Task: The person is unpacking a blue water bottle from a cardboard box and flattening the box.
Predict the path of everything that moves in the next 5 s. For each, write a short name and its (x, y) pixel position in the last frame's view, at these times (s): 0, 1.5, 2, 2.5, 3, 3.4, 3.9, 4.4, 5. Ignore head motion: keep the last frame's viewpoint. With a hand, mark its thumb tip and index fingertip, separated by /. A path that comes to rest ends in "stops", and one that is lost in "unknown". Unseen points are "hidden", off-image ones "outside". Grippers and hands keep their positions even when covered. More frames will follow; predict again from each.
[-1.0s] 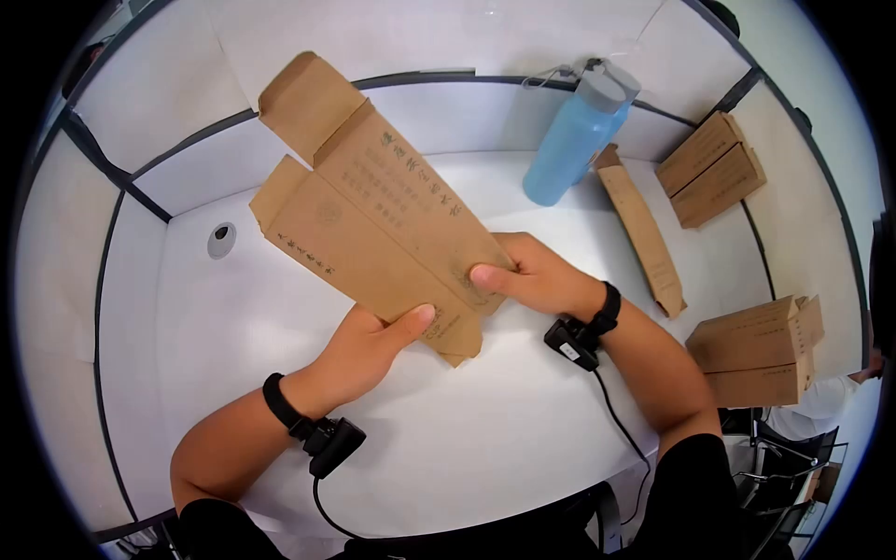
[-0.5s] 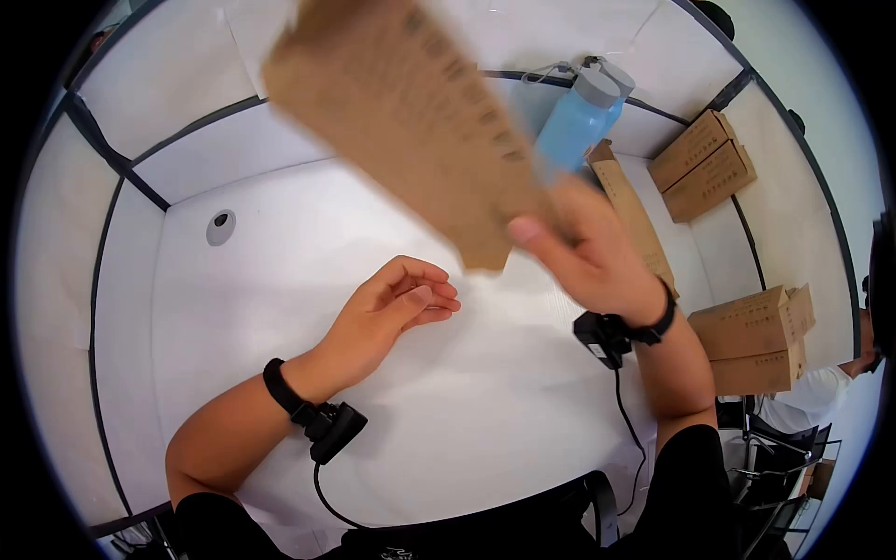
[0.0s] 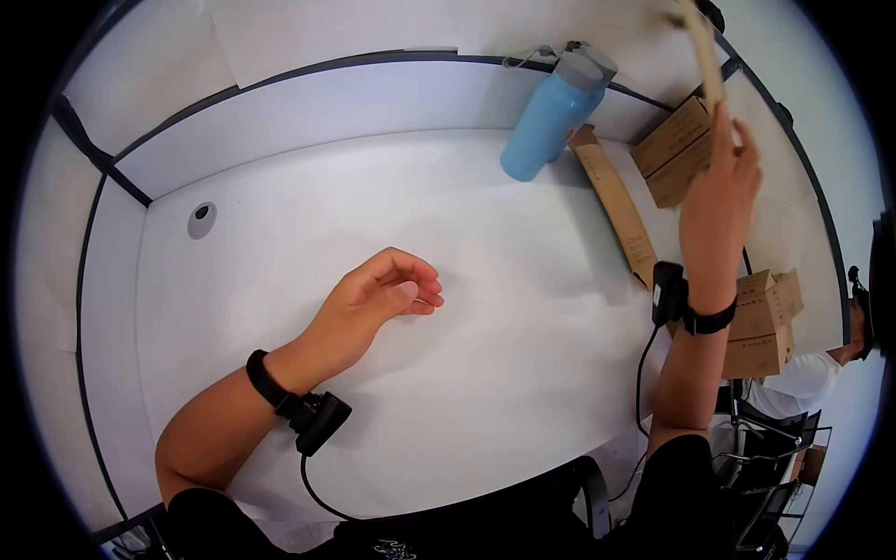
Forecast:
flattened brown cardboard box: (704, 59) (710, 166) (453, 198) hidden hidden hidden hidden hidden hidden
flattened cardboard box with green panel: (616, 207) (629, 165) (398, 243) (729, 135) hidden hidden hidden hidden hidden
long brown cardboard box: (749, 305) (749, 305) (749, 305) (749, 305) (749, 305) (749, 305) (749, 305) (749, 305) (743, 337)
left hand: (413, 284)/(434, 278) (430, 295)/(444, 261) (398, 255)/(409, 230) (397, 258)/(424, 239) (400, 261)/(425, 254) (404, 264)/(430, 260) (404, 259)/(427, 248) (409, 261)/(433, 257) (408, 252)/(434, 264)
right hand: (692, 186)/(694, 126) (633, 275)/(663, 224) (495, 323)/(480, 302) (700, 189)/(687, 186) (542, 176)/(526, 177) (523, 191)/(513, 199) (601, 165)/(582, 162) (717, 281)/(756, 269) (733, 270)/(749, 250)

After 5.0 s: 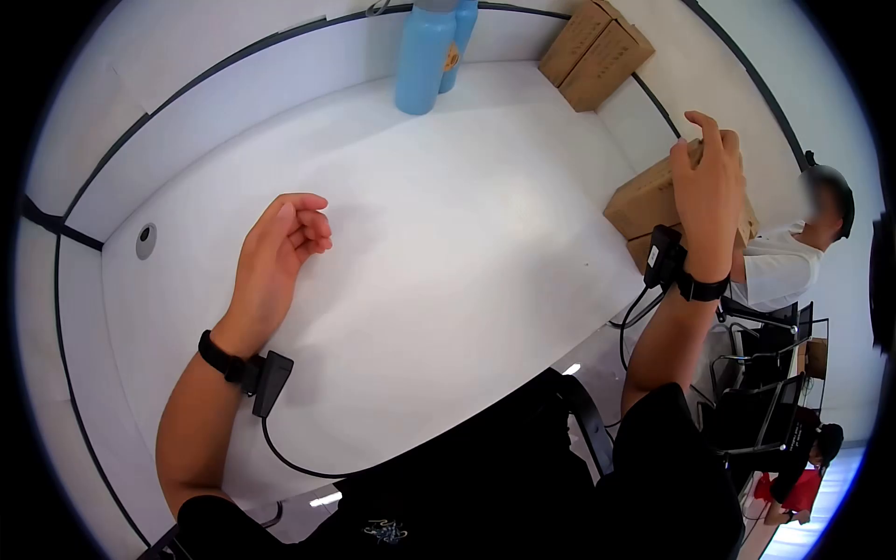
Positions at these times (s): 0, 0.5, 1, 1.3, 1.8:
long brown cardboard box: (669, 193) (634, 170) (358, 179) (368, 194) (376, 199)
left hand: (305, 206)/(336, 212) (298, 209)/(334, 211) (288, 204)/(290, 177) (334, 229)/(311, 192) (341, 253)/(322, 188)
right hand: (662, 145)/(675, 123) (596, 156)/(589, 107) (395, 196)/(397, 102) (422, 142)/(431, 107) (447, 132)/(448, 117)

